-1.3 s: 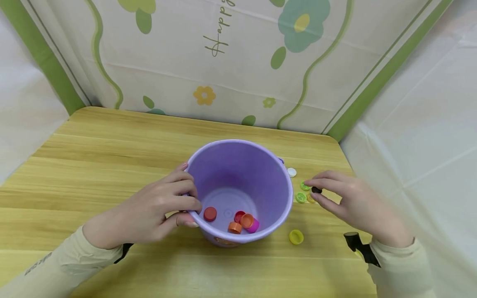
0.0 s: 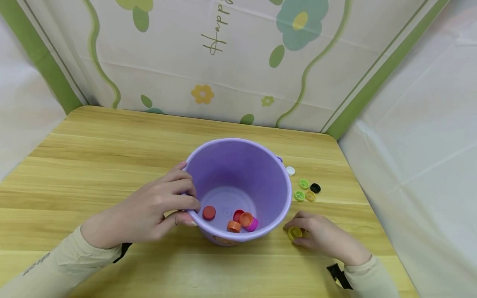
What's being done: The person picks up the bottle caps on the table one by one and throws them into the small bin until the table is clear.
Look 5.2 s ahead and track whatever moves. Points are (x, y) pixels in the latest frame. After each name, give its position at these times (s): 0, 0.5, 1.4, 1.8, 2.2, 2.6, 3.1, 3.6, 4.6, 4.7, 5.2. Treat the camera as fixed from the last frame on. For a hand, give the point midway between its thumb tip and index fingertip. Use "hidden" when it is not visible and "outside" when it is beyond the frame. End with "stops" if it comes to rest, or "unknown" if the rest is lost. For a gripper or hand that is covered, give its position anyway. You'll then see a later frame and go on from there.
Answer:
yellow bottle cap: (295, 233) (300, 225) (322, 192) (323, 176) (317, 164) (295, 162) (275, 163) (270, 164) (243, 200) stops
right hand: (291, 238) (295, 228) (317, 192) (318, 178) (311, 165) (287, 166) (272, 167) (266, 170) (285, 156) (291, 154) (308, 157)

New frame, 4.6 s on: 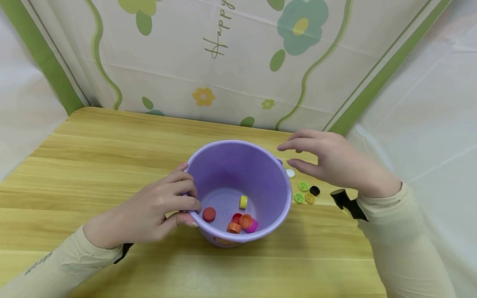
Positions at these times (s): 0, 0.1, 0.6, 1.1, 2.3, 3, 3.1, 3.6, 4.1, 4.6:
green bottle cap: (299, 199) (299, 199) (299, 199) (299, 199) (299, 199) (300, 198) (300, 197) (300, 199) (304, 191) (314, 171)
right hand: (286, 159) (291, 157) (308, 160) (315, 167) (301, 198) (298, 200) (298, 201) (297, 203) (301, 194) (310, 174)

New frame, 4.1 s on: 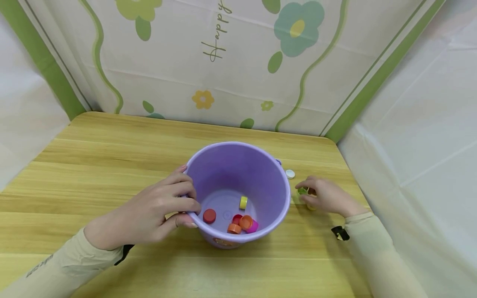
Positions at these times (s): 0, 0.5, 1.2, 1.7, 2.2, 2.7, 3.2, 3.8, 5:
green bottle cap: (303, 191) (311, 171) (300, 154) (271, 157) (248, 167) (240, 174) (234, 186) (234, 201) (234, 201)
right hand: (300, 194) (308, 174) (297, 157) (266, 163) (244, 174) (234, 180) (231, 185) (253, 170) (316, 180)

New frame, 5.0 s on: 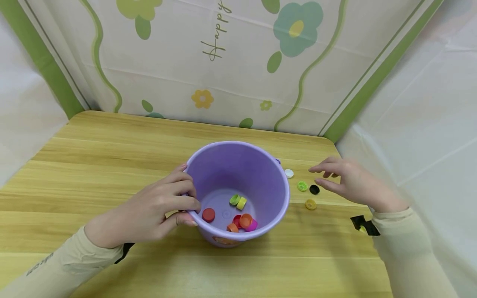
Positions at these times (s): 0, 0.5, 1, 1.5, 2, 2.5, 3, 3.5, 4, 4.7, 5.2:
golden bottle cap: (311, 204) (311, 204) (311, 204) (311, 202) (311, 202) (313, 203) (317, 197) (319, 180) (304, 165) (269, 158) (241, 161)
right hand: (315, 179) (312, 195) (309, 203) (308, 206) (307, 206) (307, 207) (311, 200) (314, 183) (300, 168) (262, 166) (235, 168)

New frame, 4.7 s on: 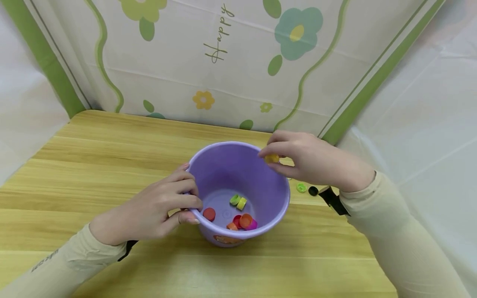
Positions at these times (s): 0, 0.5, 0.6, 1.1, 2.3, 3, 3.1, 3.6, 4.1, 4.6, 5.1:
golden bottle cap: (271, 158) (244, 161) (239, 164) (229, 172) (223, 205) stops
right hand: (264, 166) (238, 168) (233, 170) (223, 178) (279, 144) (303, 163) (304, 167) (300, 181) (299, 189) stops

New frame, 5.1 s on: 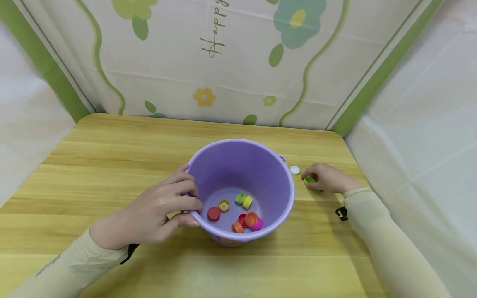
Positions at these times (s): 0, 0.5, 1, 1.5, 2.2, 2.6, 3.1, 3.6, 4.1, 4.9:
green bottle cap: (309, 179) (316, 167) (313, 156) (304, 149) (282, 149) (262, 158) (251, 168) (249, 171) (247, 171) (229, 210)
right hand: (306, 183) (312, 170) (308, 158) (300, 152) (275, 153) (255, 163) (246, 174) (242, 176) (240, 178) (259, 166)

